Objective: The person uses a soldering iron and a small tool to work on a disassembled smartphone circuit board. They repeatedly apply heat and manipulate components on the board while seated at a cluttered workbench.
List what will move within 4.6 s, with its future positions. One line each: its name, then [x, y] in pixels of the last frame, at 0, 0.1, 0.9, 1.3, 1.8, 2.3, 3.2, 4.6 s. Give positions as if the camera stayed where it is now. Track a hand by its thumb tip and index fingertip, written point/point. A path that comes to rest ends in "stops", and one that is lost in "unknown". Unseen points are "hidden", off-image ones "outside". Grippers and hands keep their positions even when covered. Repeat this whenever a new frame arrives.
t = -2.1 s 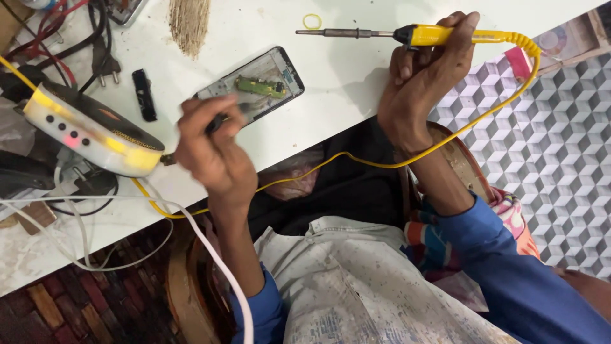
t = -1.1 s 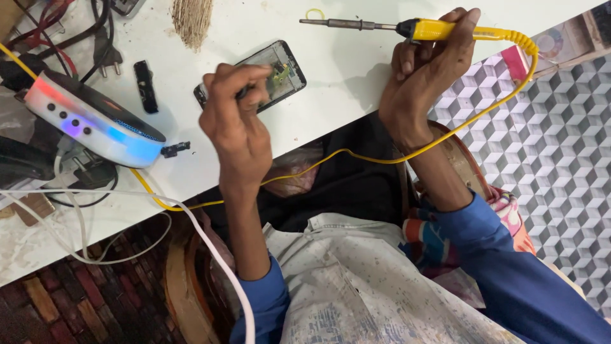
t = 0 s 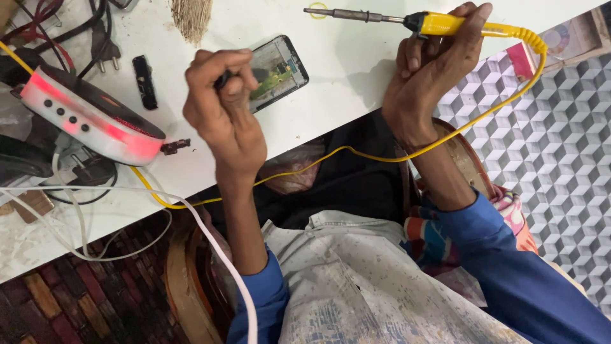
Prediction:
yellow soldering iron: [437, 24] [436, 24] [436, 30] [435, 31] [435, 29] outside outside outside
black and green screwdriver: [224, 80] [243, 72] [206, 117] [221, 107] [206, 111] [220, 115] [220, 91] [222, 90]
small green circuit board: [274, 80] [274, 80] [258, 93] [264, 93] [268, 90] stops
left hand: [236, 79]/[245, 58] [255, 69]/[265, 48] [213, 105]/[214, 90] [228, 107]/[230, 88] [219, 112]/[215, 92] [209, 111]/[191, 91] [234, 156]/[252, 109] outside
right hand: [489, 20]/[451, 23] [488, 20]/[451, 22] [487, 25]/[449, 27] [482, 32]/[447, 30] [484, 30]/[445, 25] outside outside outside

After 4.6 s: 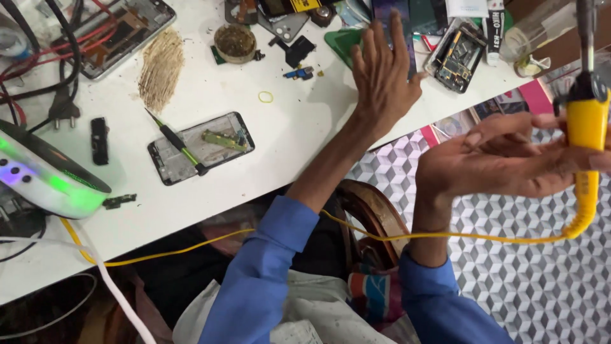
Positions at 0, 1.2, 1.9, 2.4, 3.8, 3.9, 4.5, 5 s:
yellow soldering iron: [586, 124] [355, 67] [279, 59] [293, 66] [339, 103] [342, 104] [336, 105] [335, 102]
black and green screwdriver: [177, 142] [177, 142] [177, 142] [183, 150] [184, 144] [176, 150] [170, 168] [209, 137]
blue smartphone: [393, 29] [367, 70] stops
left hand: [430, 69]/[392, 2] [238, 153]/[203, 138] [193, 163]/[175, 149] [165, 171]/[157, 156] [185, 143]/[189, 133] [180, 148]/[181, 136] [171, 162]/[165, 149] [196, 139]/[202, 127]
right hand: [529, 130]/[592, 162] [371, 81]/[356, 60] [275, 60]/[271, 45] [297, 71]/[298, 52] [364, 109]/[351, 95] [362, 108]/[351, 96] [357, 114]/[343, 98] [355, 116]/[341, 98]

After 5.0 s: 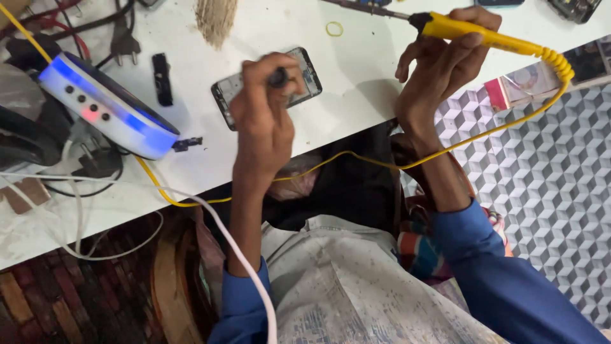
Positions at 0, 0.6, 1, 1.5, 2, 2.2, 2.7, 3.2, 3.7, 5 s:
yellow soldering iron: [446, 28] [449, 31] [450, 41] [445, 45] [444, 42] [444, 40] [436, 48] [436, 47] [439, 48] [416, 45]
black and green screwdriver: [278, 77] [250, 80] [226, 91] [255, 92] [256, 60] [265, 62] [236, 87] [241, 68] [230, 68] [254, 77]
small green circuit board: [286, 82] [288, 82] [283, 78] [289, 69] [288, 74] [291, 79] stops
left hand: [283, 76]/[288, 61] [258, 71]/[261, 55] [242, 86]/[238, 71] [258, 82]/[260, 70] [262, 55]/[265, 41] [275, 57]/[279, 48] [252, 88]/[247, 69] [254, 62]/[252, 46] [245, 68]/[245, 46] [263, 71]/[265, 52]
right hand: [476, 47]/[452, 22] [489, 38]/[459, 24] [494, 40]/[462, 28] [488, 41]/[457, 32] [485, 47]/[460, 27] [491, 49]/[467, 15] [480, 57]/[450, 35] [486, 46]/[455, 26] [485, 50]/[453, 32] [440, 53]/[426, 33]

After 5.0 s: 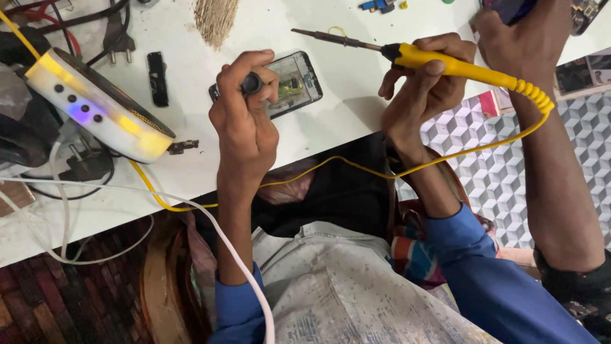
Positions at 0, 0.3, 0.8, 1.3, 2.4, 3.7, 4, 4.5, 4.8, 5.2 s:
yellow soldering iron: [417, 58] [419, 60] [419, 67] [409, 72] [404, 74] [404, 78] outside outside outside outside
black and green screwdriver: [252, 84] [257, 84] [255, 80] [256, 80] [268, 85] [264, 92] [261, 95] [256, 92] stops
left hand: [263, 81]/[266, 61] [264, 78]/[269, 56] [262, 75]/[266, 50] [263, 73]/[267, 51] [273, 80]/[283, 58] [270, 86]/[277, 60] [262, 98]/[272, 64] [261, 89]/[269, 57] [263, 84]/[270, 61] [260, 87]/[267, 64]
right hand: [441, 69]/[427, 47] [441, 66]/[432, 48] [453, 61]/[434, 57] [441, 67]/[424, 56] [428, 61]/[416, 59] [432, 70]/[417, 63] outside outside outside outside

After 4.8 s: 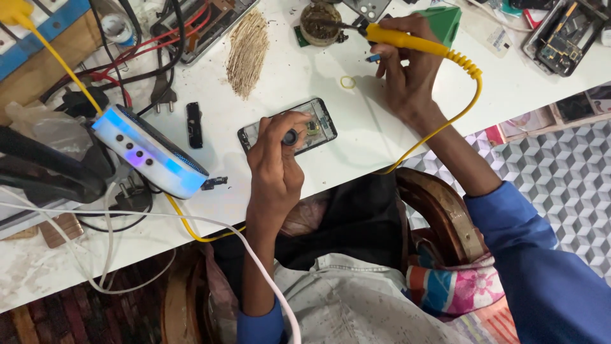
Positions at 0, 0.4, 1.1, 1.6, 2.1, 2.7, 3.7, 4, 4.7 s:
yellow soldering iron: [386, 36] [453, 45] [410, 114] [406, 113] [403, 118] [377, 86] [406, 56] [394, 53] [454, 82]
left hand: [294, 131]/[301, 112] [291, 133]/[298, 115] [290, 126]/[297, 108] [290, 125]/[296, 109] [288, 128]/[296, 107] [286, 137]/[294, 109] [281, 147]/[292, 122] [286, 136]/[294, 119] [286, 138]/[294, 119]
right hand: [378, 40]/[386, 26] [480, 38]/[454, 38] [433, 106]/[423, 102] [429, 104]/[417, 100] [421, 101]/[414, 108] [362, 76]/[354, 58] [398, 58]/[406, 46] [387, 58]/[393, 42] [493, 69]/[457, 75]

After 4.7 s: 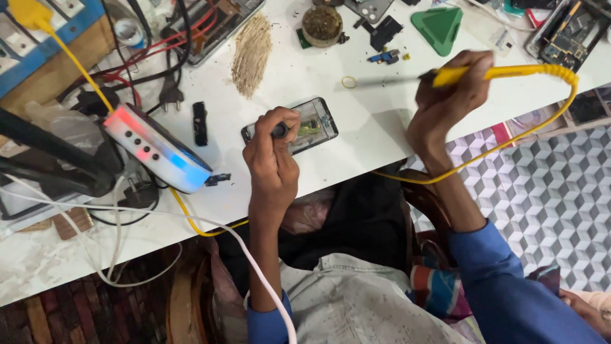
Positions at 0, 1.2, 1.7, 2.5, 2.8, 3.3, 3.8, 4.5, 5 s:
yellow soldering iron: [452, 75] [410, 104] [400, 101] [377, 68] [395, 82] [431, 38] [390, 47] [438, 52] [431, 63]
black and green screwdriver: [280, 131] [278, 127] [279, 129] [279, 129] [278, 129] [277, 130] [276, 130] [274, 150] [287, 141]
left hand: [283, 131]/[290, 111] [283, 122]/[289, 109] [284, 123]/[290, 108] [284, 125]/[290, 111] [282, 128]/[289, 114] [282, 127]/[288, 112] [282, 128]/[288, 113] [284, 148]/[287, 134] [291, 134]/[297, 126]
right hand: [490, 62]/[455, 69] [437, 91]/[419, 94] [415, 78]/[403, 88] [350, 58]/[357, 83] [407, 61]/[398, 72] [431, 43]/[437, 35] [384, 49]/[391, 38] [437, 66]/[440, 43] [436, 80]/[434, 55]

